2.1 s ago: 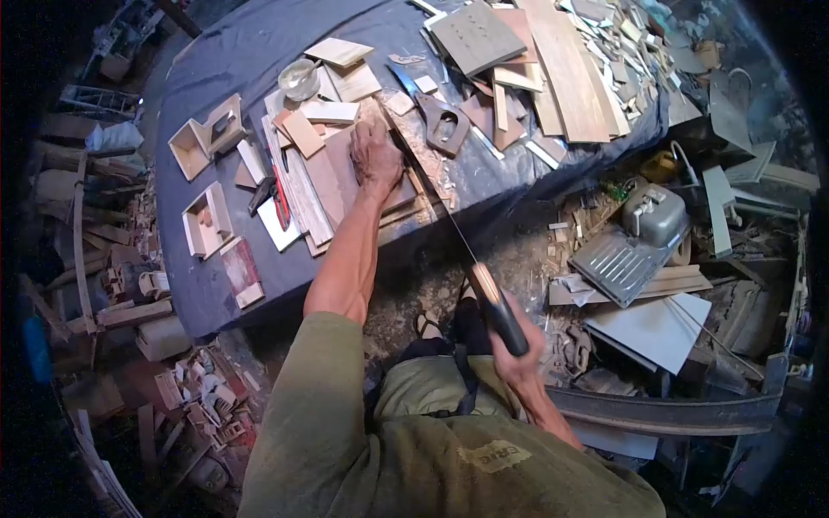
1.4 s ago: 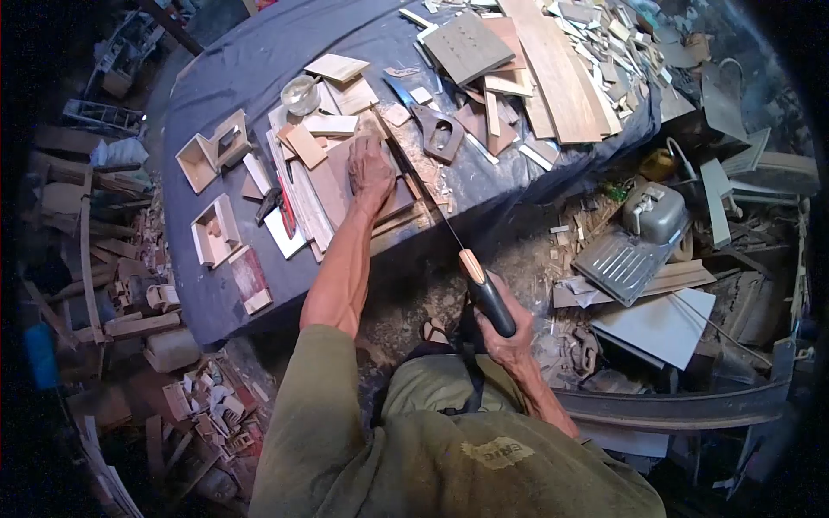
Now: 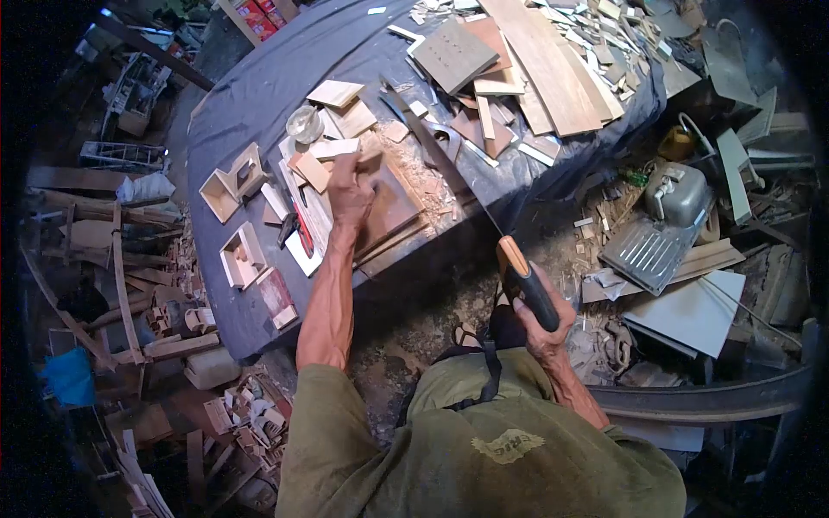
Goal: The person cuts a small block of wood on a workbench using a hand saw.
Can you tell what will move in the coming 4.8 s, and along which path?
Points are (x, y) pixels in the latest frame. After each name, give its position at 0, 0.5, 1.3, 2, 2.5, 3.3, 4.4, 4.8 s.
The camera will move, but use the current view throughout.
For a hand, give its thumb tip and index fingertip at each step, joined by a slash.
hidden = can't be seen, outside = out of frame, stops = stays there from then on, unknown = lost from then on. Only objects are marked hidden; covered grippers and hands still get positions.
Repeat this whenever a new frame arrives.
hand saw with black and orange handle: (479, 203) (487, 208) (484, 213) (462, 233) (460, 234) (455, 243) stops
small light wooden block: (367, 158) (371, 172) (381, 175) stops
left hand: (363, 170)/(358, 153) (365, 175)/(358, 159) (378, 183)/(366, 161) (380, 168)/(369, 153) (379, 173)/(375, 155) (382, 169)/(373, 154) (378, 162)/(371, 154) (378, 163)/(374, 156)
right hand: (518, 302)/(533, 264) (522, 303)/(537, 266) (519, 304)/(533, 266) (504, 317)/(515, 277) (502, 319)/(514, 280) (502, 327)/(509, 288) (487, 330)/(497, 287) (487, 327)/(497, 286)

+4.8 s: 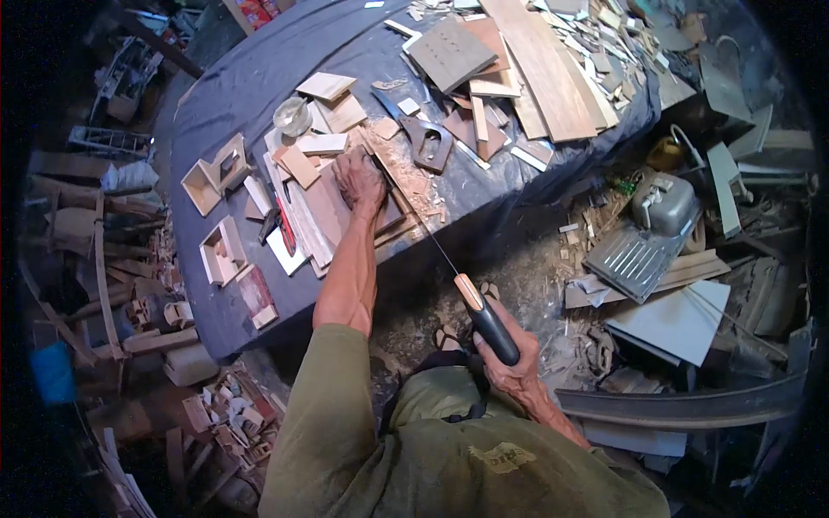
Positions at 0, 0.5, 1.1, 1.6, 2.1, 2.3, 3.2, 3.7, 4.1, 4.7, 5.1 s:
hand saw with black and orange handle: (440, 250) (427, 238) (428, 248) (426, 241) (427, 245) (436, 247) (455, 230) (483, 245) (468, 227) (453, 231) (452, 235)
left hand: (367, 160)/(363, 153) (363, 158)/(361, 148) (365, 158)/(364, 152) (373, 176)/(365, 159) (383, 186)/(371, 162) (377, 185)/(373, 166) (383, 192)/(352, 148) (385, 183)/(355, 136) (367, 172)/(359, 150) (377, 183)/(352, 145) (377, 187)/(355, 149)
right hand: (478, 336)/(490, 295) (470, 331)/(476, 289) (469, 347)/(477, 303) (463, 331)/(471, 292) (459, 334)/(470, 294) (469, 330)/(480, 290) (484, 333)/(501, 293) (513, 346)/(528, 308) (501, 326)/(517, 286) (490, 327)/(504, 287) (488, 330)/(504, 289)

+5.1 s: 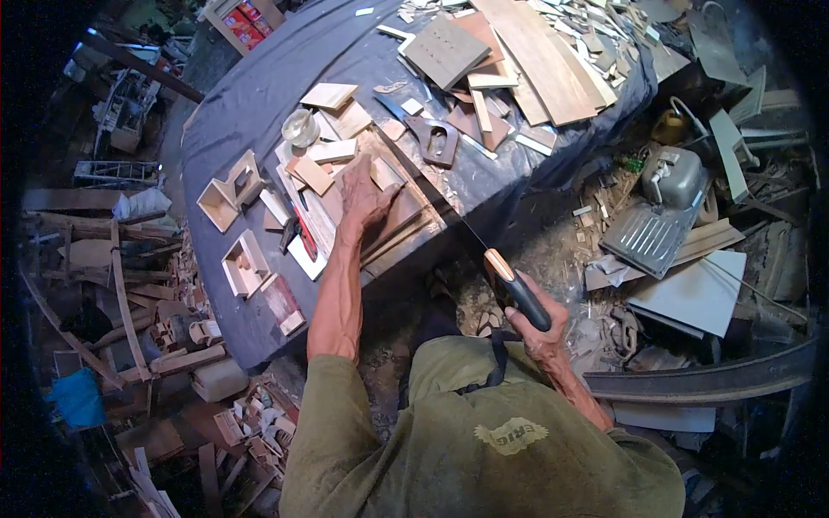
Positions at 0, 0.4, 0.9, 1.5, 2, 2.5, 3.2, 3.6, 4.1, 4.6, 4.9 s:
hand saw with black and orange handle: (466, 223) (464, 230) (463, 233) (457, 240) (461, 251) (456, 243) (438, 229) (436, 225) (441, 230) (444, 234) (441, 224)
left hand: (390, 186)/(365, 153) (387, 180)/(373, 160) (382, 171)/(372, 157) (380, 164)/(374, 157) (377, 164)/(374, 155) stops
right hand: (509, 311)/(520, 270) (509, 313)/(517, 271) (510, 316)/(518, 274) (501, 321)/(511, 281) (507, 336)/(515, 296) (504, 327)/(509, 285) (482, 312)/(488, 268) (476, 307)/(482, 266) (486, 316)/(489, 274) (490, 316)/(493, 273) (489, 305)/(490, 264)

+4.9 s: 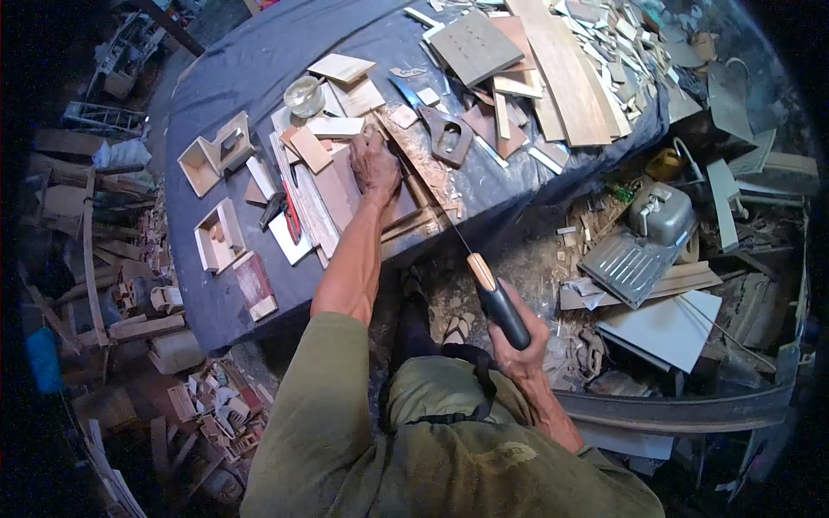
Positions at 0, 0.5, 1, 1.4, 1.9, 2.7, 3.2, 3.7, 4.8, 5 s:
hand saw with black and orange handle: (456, 229) (462, 247) (453, 233) (457, 239) (468, 255) (471, 261) (455, 231) (453, 222) (454, 228) (470, 254)
left hand: (381, 143)/(380, 135) (383, 147)/(382, 140) (385, 149)/(382, 135) (397, 174)/(385, 144) (402, 181)/(384, 160) (390, 169)/(383, 156) (392, 171)/(384, 161) (397, 179)/(383, 160) stops
right hand: (495, 323)/(503, 281) (495, 334)/(506, 296) (484, 321)/(496, 282) (485, 318)/(498, 283) (498, 342)/(510, 306) (503, 346)/(513, 314) (495, 319)/(503, 282) (494, 314)/(497, 276) (496, 318)/(498, 282) (509, 341)/(514, 307)

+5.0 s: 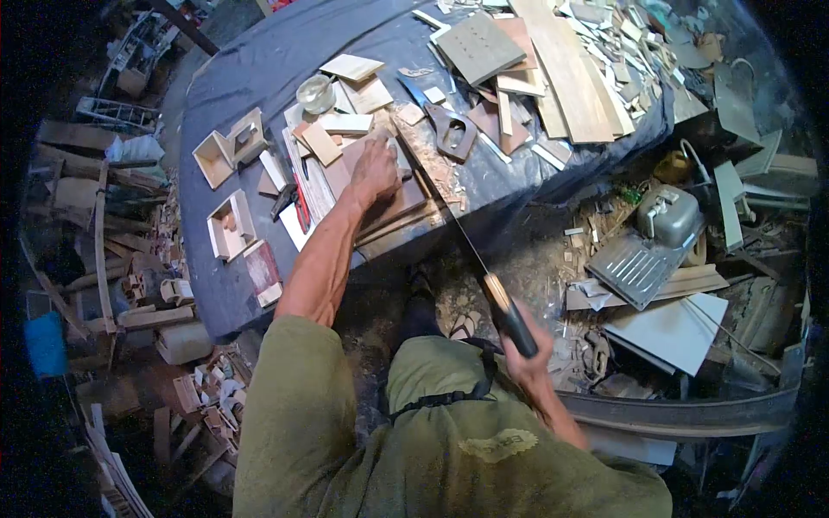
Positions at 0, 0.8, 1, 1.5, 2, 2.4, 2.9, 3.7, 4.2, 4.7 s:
hand saw with black and orange handle: (469, 241) (475, 252) (446, 200) (462, 231) (476, 250) (473, 246) (448, 204) (451, 205) (470, 246) (461, 229)
right hand: (506, 327)/(511, 293) (512, 339)/(516, 305) (486, 290)/(488, 251) (501, 323)/(508, 288) (516, 342)/(522, 306) (510, 333)/(515, 296) (491, 296)/(494, 257) (488, 294)/(493, 260) (506, 334)/(516, 302) (492, 321)/(506, 285)

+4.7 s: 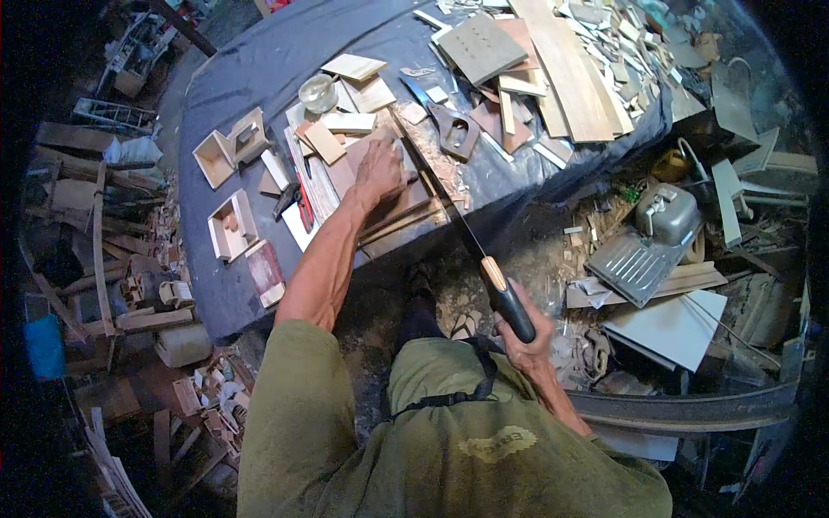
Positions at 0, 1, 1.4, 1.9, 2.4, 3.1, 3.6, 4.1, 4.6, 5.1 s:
hand saw with black and orange handle: (468, 227) (471, 235) (452, 206) (447, 208) (471, 233) (468, 230) (483, 262) (484, 240) (480, 240) (471, 222)
left hand: (408, 173)/(395, 153) (406, 172)/(397, 163) (405, 174)/(397, 164) (403, 173)/(399, 162) (404, 172)/(397, 156) (398, 158)/(397, 149) (404, 175)/(396, 155) stops
right hand: (499, 318)/(512, 281) (509, 326)/(514, 292) (496, 300)/(495, 261) (488, 271)/(489, 245) (513, 313)/(513, 289) (506, 295)/(507, 272) (520, 332)/(522, 310) (520, 343)/(534, 295) (520, 320)/(523, 291) (513, 295)/(513, 269)

